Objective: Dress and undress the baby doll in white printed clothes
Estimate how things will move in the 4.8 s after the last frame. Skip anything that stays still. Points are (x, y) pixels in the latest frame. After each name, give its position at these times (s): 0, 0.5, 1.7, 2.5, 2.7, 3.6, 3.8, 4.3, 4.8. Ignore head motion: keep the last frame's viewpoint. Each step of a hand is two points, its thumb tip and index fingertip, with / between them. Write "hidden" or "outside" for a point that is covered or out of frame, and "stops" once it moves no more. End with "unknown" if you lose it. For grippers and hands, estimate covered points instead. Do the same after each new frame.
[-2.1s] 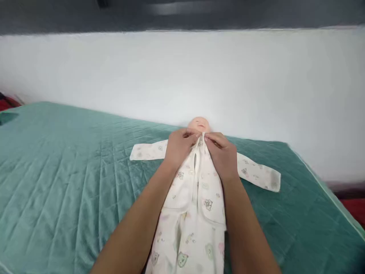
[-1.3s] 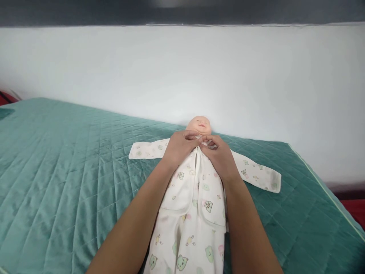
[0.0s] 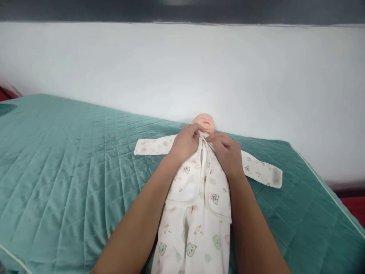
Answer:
left hand: (198, 135)/(206, 133) (197, 144)/(201, 144) (206, 147)/(204, 153) (202, 149)/(202, 150) (202, 150)/(201, 152) (200, 154)/(199, 155) (203, 170)/(199, 171) (202, 175)/(198, 175) (201, 173)/(198, 171)
right hand: (212, 136)/(206, 140) (205, 159)/(209, 156) (209, 151)/(210, 158) (205, 153)/(204, 151) (201, 155)/(203, 151) (204, 170)/(210, 170) (209, 175)/(214, 182) (203, 168)/(211, 180) (200, 163)/(203, 175)

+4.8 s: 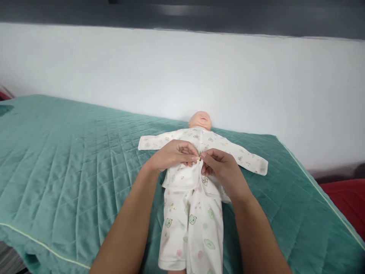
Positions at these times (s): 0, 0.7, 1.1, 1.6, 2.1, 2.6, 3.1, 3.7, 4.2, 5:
left hand: (201, 159)/(198, 159) (200, 159)/(197, 158) (201, 159)/(197, 160) (197, 160)/(198, 161) (194, 161)/(197, 159) (198, 161)/(200, 154) (201, 151)/(196, 162) (201, 144)/(206, 142) (201, 137)/(206, 129) (200, 139)/(202, 130)
right hand: (200, 152)/(202, 162) (201, 151)/(202, 162) (201, 151)/(202, 161) (202, 151)/(202, 159) (201, 153)/(202, 160) (217, 146)/(217, 152) (207, 153)/(207, 146) (208, 152)/(205, 142) (203, 140)/(202, 132) (205, 140)/(201, 132)

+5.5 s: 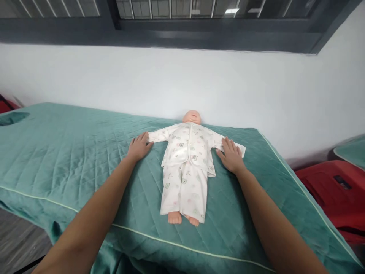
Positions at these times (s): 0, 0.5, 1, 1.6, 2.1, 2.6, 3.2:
left hand: (152, 141)/(148, 131) (144, 140)/(147, 131) (140, 142)/(143, 135) (155, 182)/(163, 178) (165, 212)/(168, 209) (158, 210)/(159, 210) (178, 224)/(183, 206)
right hand: (217, 148)/(222, 138) (234, 155)/(238, 150) (232, 166)/(239, 158) (217, 189)/(212, 179) (186, 219)/(178, 208) (182, 214)/(173, 217) (201, 219)/(198, 207)

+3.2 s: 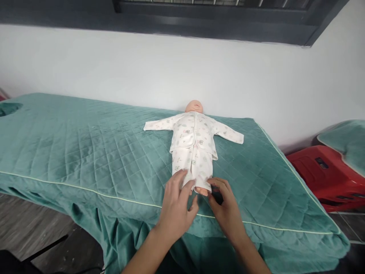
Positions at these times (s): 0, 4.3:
left hand: (191, 196)/(196, 181) (195, 222)/(209, 209)
right hand: (210, 191)/(207, 182) (257, 163)/(263, 156)

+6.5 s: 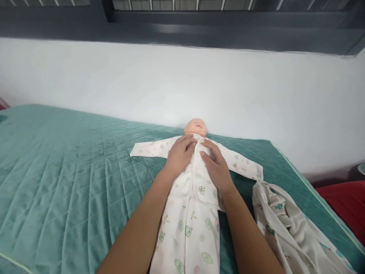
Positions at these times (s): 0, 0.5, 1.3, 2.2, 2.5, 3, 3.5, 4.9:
white printed baby shirt: (194, 167) (194, 166) (195, 166) (194, 167) (194, 166) (193, 164) (189, 164) (193, 159)
left hand: (193, 143)/(200, 142) (197, 149)/(199, 147) (197, 154)/(193, 164) (195, 171)/(197, 167) (196, 168)/(195, 168) (198, 171)/(198, 166) (192, 163)/(191, 159) (170, 151)/(165, 140)
right hand: (202, 152)/(201, 144) (202, 158)/(198, 151) (208, 156)/(206, 159) (197, 167)/(201, 164) (199, 165)/(201, 164) (206, 160)/(209, 164) (215, 157)/(218, 163) (225, 159)/(223, 161)

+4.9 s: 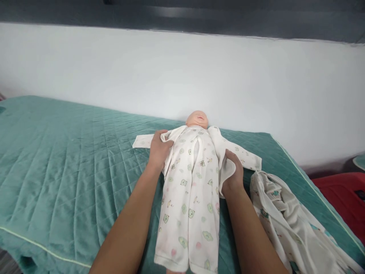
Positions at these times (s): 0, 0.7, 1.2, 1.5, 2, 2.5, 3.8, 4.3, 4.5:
white printed baby shirt: (195, 151) (197, 154) (201, 157) (199, 158) (199, 158) (199, 158) (191, 153) (193, 156) (193, 157)
white garment with teal prints: (288, 222) (288, 222) (288, 222) (288, 222) (288, 222) hidden (278, 180) stops
left hand: (172, 143)/(167, 132) (146, 149)/(149, 142) (170, 151)/(173, 148) (170, 151)/(173, 149) (170, 151)/(173, 150) (170, 151)/(172, 151) (144, 153)/(150, 141) (174, 137)/(178, 131) (166, 135)/(172, 131)
right hand: (226, 150)/(224, 153) (246, 155)/(248, 157) (247, 165)/(248, 162) (244, 177)/(247, 169) (289, 244)/(329, 221) unknown

